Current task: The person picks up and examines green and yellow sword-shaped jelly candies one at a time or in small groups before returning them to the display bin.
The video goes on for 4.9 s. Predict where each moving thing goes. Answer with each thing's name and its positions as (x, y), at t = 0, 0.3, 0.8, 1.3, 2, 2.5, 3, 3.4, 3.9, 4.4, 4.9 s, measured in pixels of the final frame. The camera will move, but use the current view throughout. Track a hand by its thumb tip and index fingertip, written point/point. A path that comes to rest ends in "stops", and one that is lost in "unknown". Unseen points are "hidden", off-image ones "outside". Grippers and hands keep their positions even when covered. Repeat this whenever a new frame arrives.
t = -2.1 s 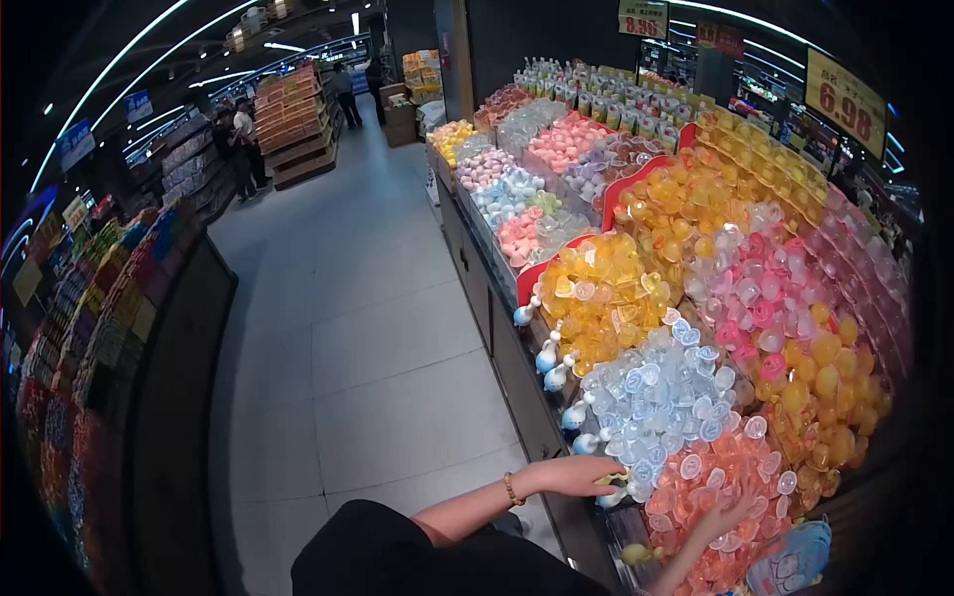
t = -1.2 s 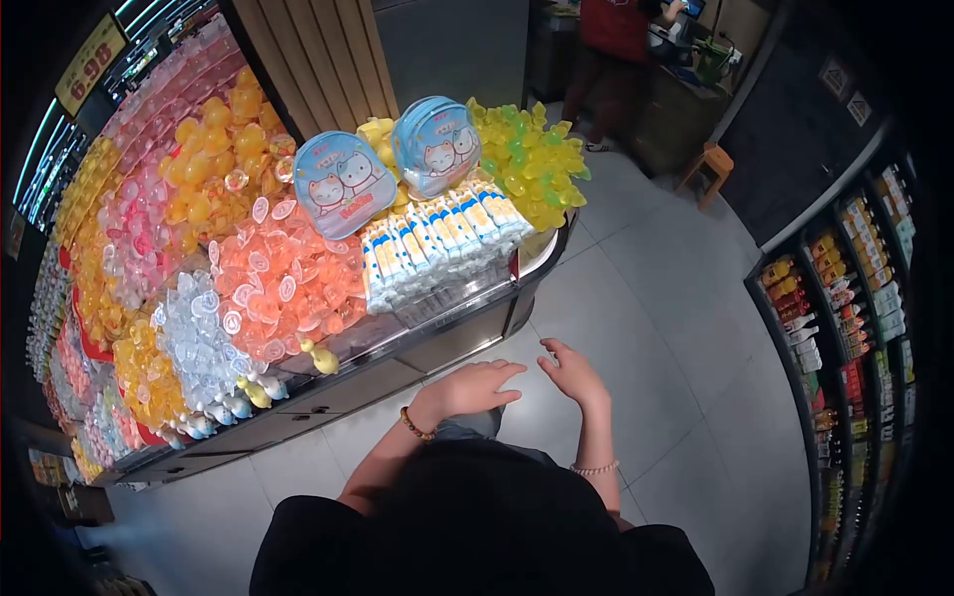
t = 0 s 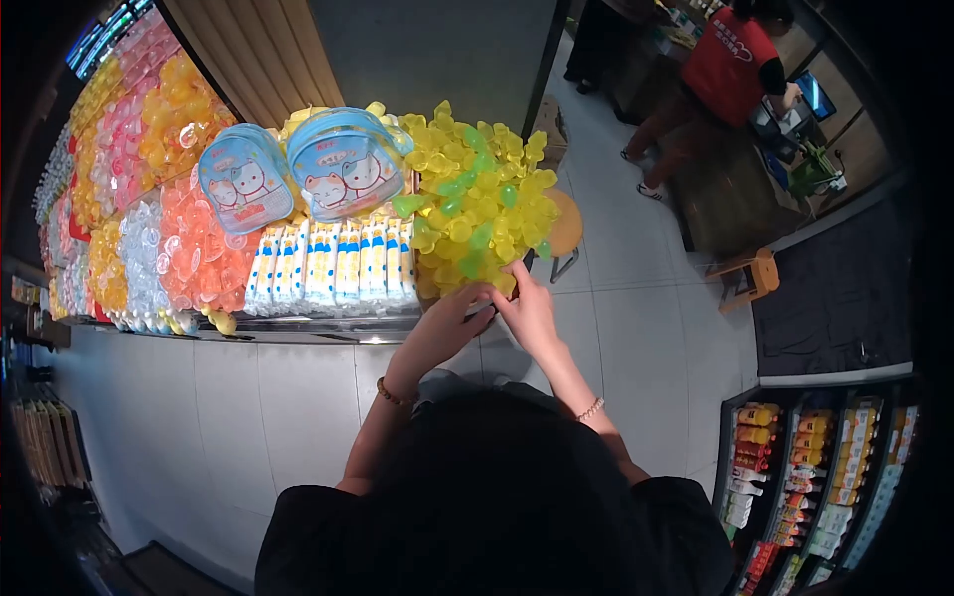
yellow sword-shaped jelly candy: (504, 280) (586, 284) (535, 328) (488, 309) (451, 322) (561, 266) (507, 286) (484, 294) (557, 280) (532, 272) (466, 281)
left hand: (491, 311)/(488, 286) (529, 310)/(523, 269) (539, 326)/(548, 312) (491, 342)/(483, 327) (461, 321)/(457, 306) (466, 296)/(467, 285) (467, 278)/(479, 267) (471, 289)/(465, 255) (478, 260)/(477, 239) (444, 221)/(469, 210) (458, 242)/(469, 230)
right hand: (493, 290)/(508, 274) (586, 284)/(600, 271) (564, 271)/(544, 247) (501, 269)/(478, 253) (450, 295)/(448, 282) (567, 268)/(582, 245) (506, 303)/(507, 270) (493, 305)/(493, 278) (543, 280)/(565, 263) (518, 275)/(530, 251) (472, 288)/(465, 260)

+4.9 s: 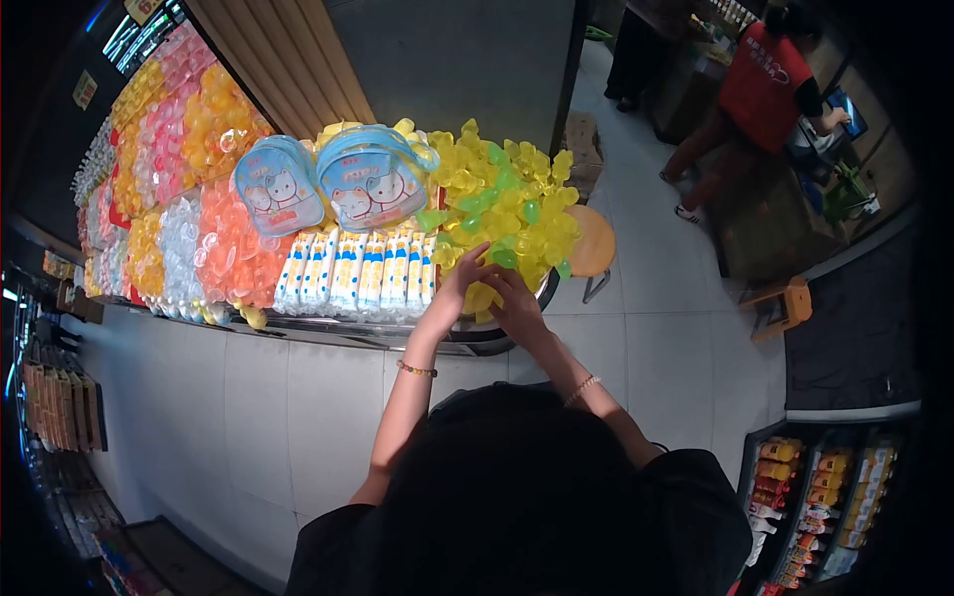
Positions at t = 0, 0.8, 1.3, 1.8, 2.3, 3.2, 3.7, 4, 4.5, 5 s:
green sword-shaped jelly candy: (531, 212) (531, 212) (529, 215) (531, 250) (525, 299) (532, 254) hidden hidden hidden hidden
left hand: (472, 259)/(487, 248) (492, 310)/(478, 283) (495, 323)/(477, 294) (478, 317)/(454, 279) (515, 346)/(524, 321) (498, 324)/(494, 287) (506, 327)/(507, 298) (506, 336)/(508, 310) (486, 346)/(493, 322) (439, 332)/(417, 294)
right hand: (489, 304)/(483, 276) (494, 311)/(483, 284) (533, 228)/(532, 200) (545, 243)/(556, 184) (554, 268)/(554, 207) (533, 254)/(534, 235) (509, 258)/(505, 241) (509, 243)/(506, 219) (481, 229)/(473, 203) (463, 240)/(471, 206)

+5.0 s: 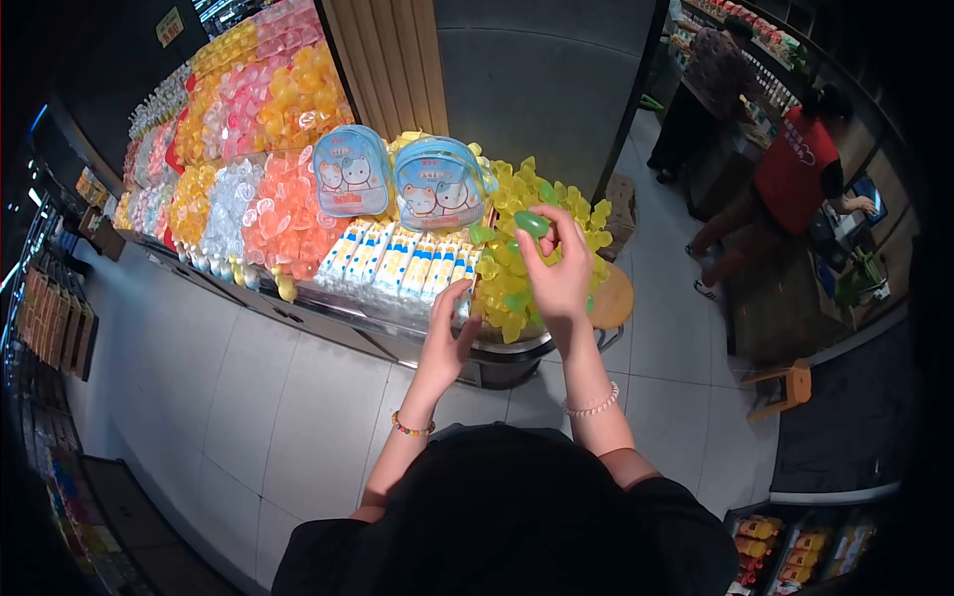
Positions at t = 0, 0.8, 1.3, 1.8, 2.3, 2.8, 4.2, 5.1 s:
green sword-shaped jelly candy: (529, 225) (534, 288) (509, 249) (529, 223) (507, 230) hidden hidden hidden
yellow sword-shaped jelly candy: hidden hidden hidden hidden hidden hidden (548, 298) (648, 261)
left hand: (479, 320)/(468, 283) (525, 356)/(519, 310) (526, 365)/(518, 330) (513, 368)/(510, 335) (508, 358)/(507, 330) (510, 347)/(507, 320) (541, 345)/(539, 354) (505, 316)/(495, 284)
right hand: (523, 239)/(535, 214) (535, 274)/(546, 238) (509, 263)/(507, 239) (519, 227)/(528, 204) (526, 238)/(530, 213) (598, 264)/(605, 246) (604, 263)/(573, 236) (655, 248)/(674, 237)

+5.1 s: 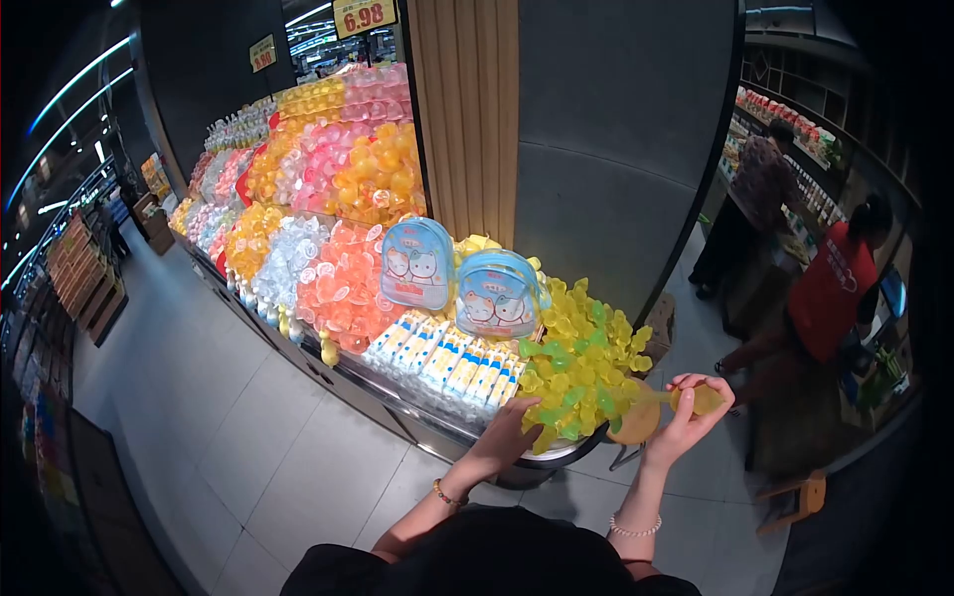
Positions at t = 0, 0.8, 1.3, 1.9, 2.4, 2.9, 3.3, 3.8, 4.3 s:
yellow sword-shaped jelly candy: hidden hidden hidden hidden (626, 404) (603, 437) (635, 423) (618, 384) (615, 372)
left hand: (540, 430)/(537, 400) (564, 457)/(566, 430) (557, 473)/(563, 449) (569, 491)/(574, 467) (569, 484)/(576, 455) (582, 476)/(582, 466) (559, 472)/(561, 436) (565, 490)/(573, 451) (564, 490)/(570, 456)
right hand: (686, 386)/(705, 377) (593, 364)/(601, 344) (610, 422)/(621, 403) (604, 424)/(613, 404) (618, 404)/(628, 385) (628, 425)/(635, 389) (660, 407)/(675, 389) (609, 381)/(617, 371) (602, 373)/(610, 361)

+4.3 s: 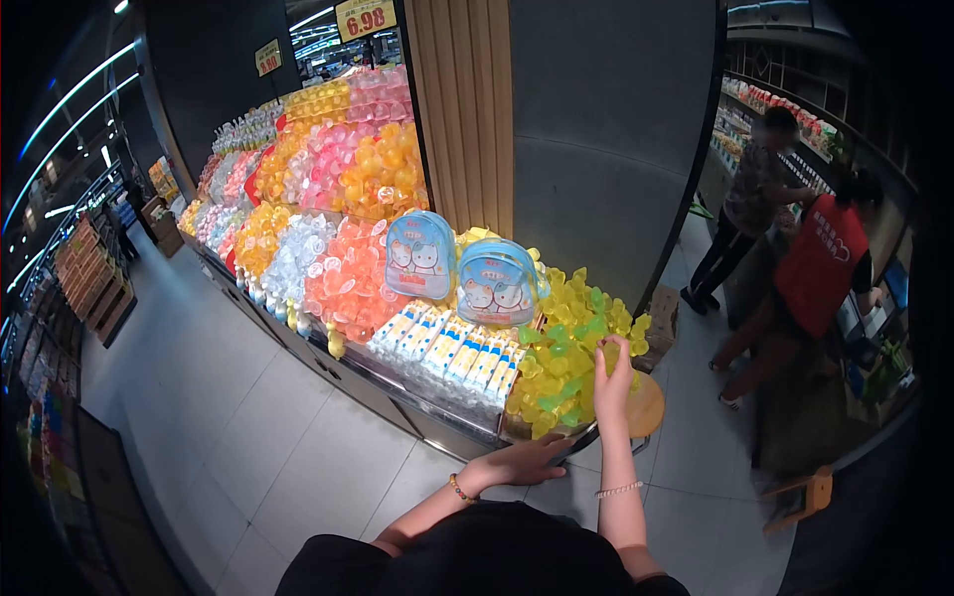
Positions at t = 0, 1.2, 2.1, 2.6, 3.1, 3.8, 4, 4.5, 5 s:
green sword-shaped jelly candy: hidden (613, 410) (615, 412) (622, 422) (585, 422) (636, 381) (652, 366) (632, 367) (632, 359)
left hand: (562, 472)/(568, 440) (548, 474)/(553, 444) (548, 455)/(547, 419) (549, 454)/(545, 417) (561, 461)/(571, 425) (544, 449)/(551, 421) (546, 448)/(552, 420) (547, 442)/(553, 419) (555, 444)/(555, 421)
right hand: (598, 356)/(605, 344) (555, 387)/(566, 367) (609, 418)/(615, 403) (630, 423)/(645, 400) (592, 414)/(599, 391) (629, 383)/(638, 370) (648, 364)/(663, 354) (623, 369)/(634, 358) (629, 359)/(632, 353)

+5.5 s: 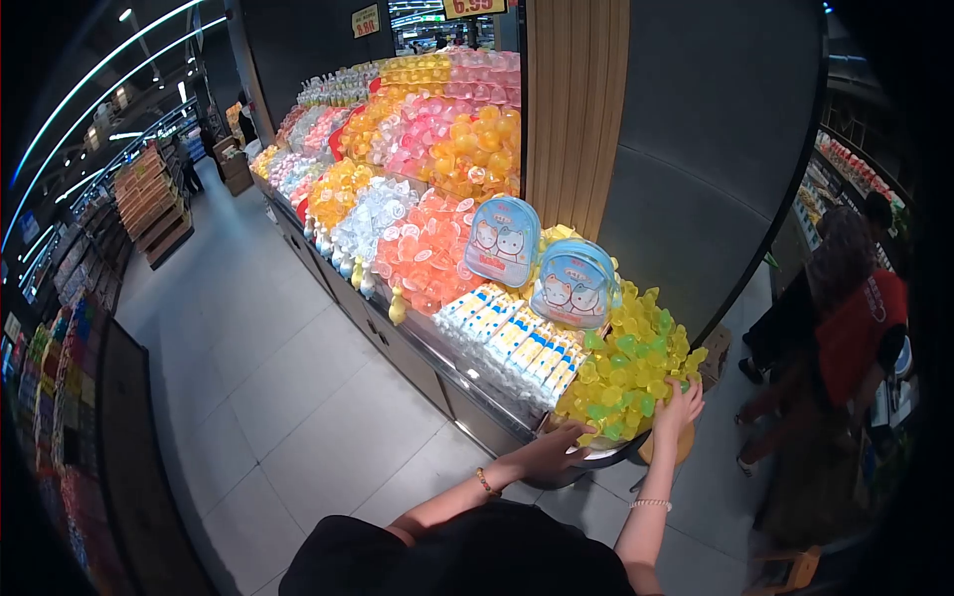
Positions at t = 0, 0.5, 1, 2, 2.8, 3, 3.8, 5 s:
yellow sword-shaped jelly candy: hidden hidden (682, 386) (688, 418) (640, 406) (638, 406) (614, 428) hidden
left hand: (587, 454)/(595, 431) (581, 454)/(591, 431) (578, 453)/(588, 429) (581, 438)/(589, 404) (572, 462)/(584, 440) (573, 463)/(586, 442) (522, 451)/(538, 425) (469, 484)/(483, 466)
right hand: (663, 403)/(670, 383) (665, 402)/(672, 381) (677, 392)/(684, 380) (696, 410)/(722, 401) (630, 401)/(647, 390) (631, 404)/(648, 394) (609, 428)/(623, 418) (600, 438)/(616, 429)

